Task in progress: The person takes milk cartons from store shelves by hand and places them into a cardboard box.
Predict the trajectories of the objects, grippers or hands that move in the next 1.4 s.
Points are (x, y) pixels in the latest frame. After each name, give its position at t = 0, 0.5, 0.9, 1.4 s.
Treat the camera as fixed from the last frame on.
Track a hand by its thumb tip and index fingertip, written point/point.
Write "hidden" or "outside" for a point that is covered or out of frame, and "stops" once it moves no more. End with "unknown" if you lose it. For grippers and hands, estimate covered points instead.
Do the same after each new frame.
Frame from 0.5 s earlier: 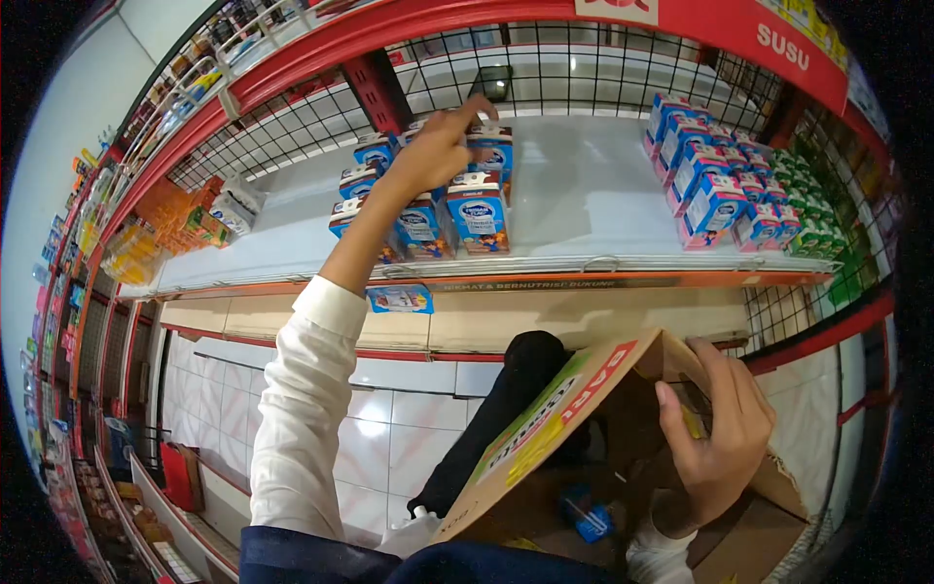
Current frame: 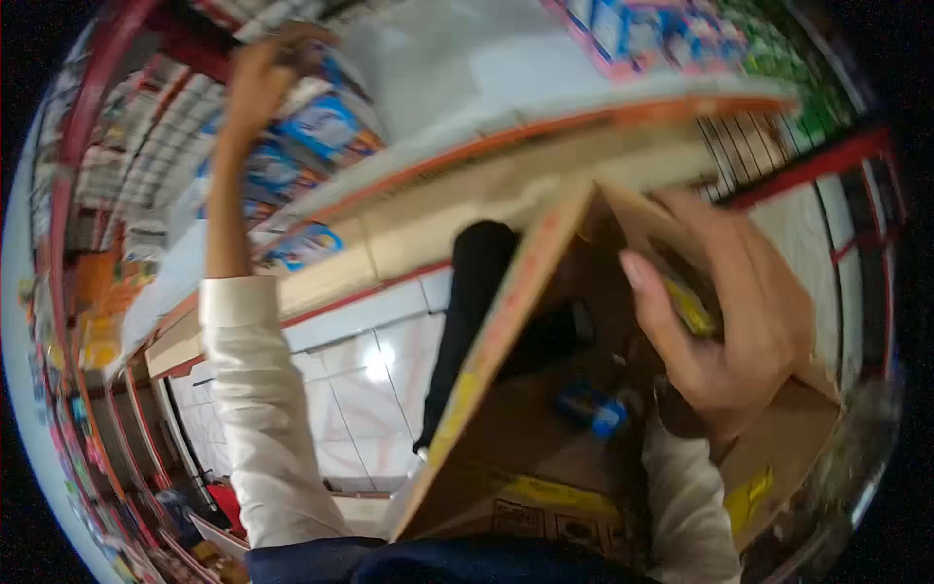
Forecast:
right hand: (651, 266)/(674, 202) (626, 441)/(618, 413) (516, 372)/(514, 356) (497, 387)/(498, 374)

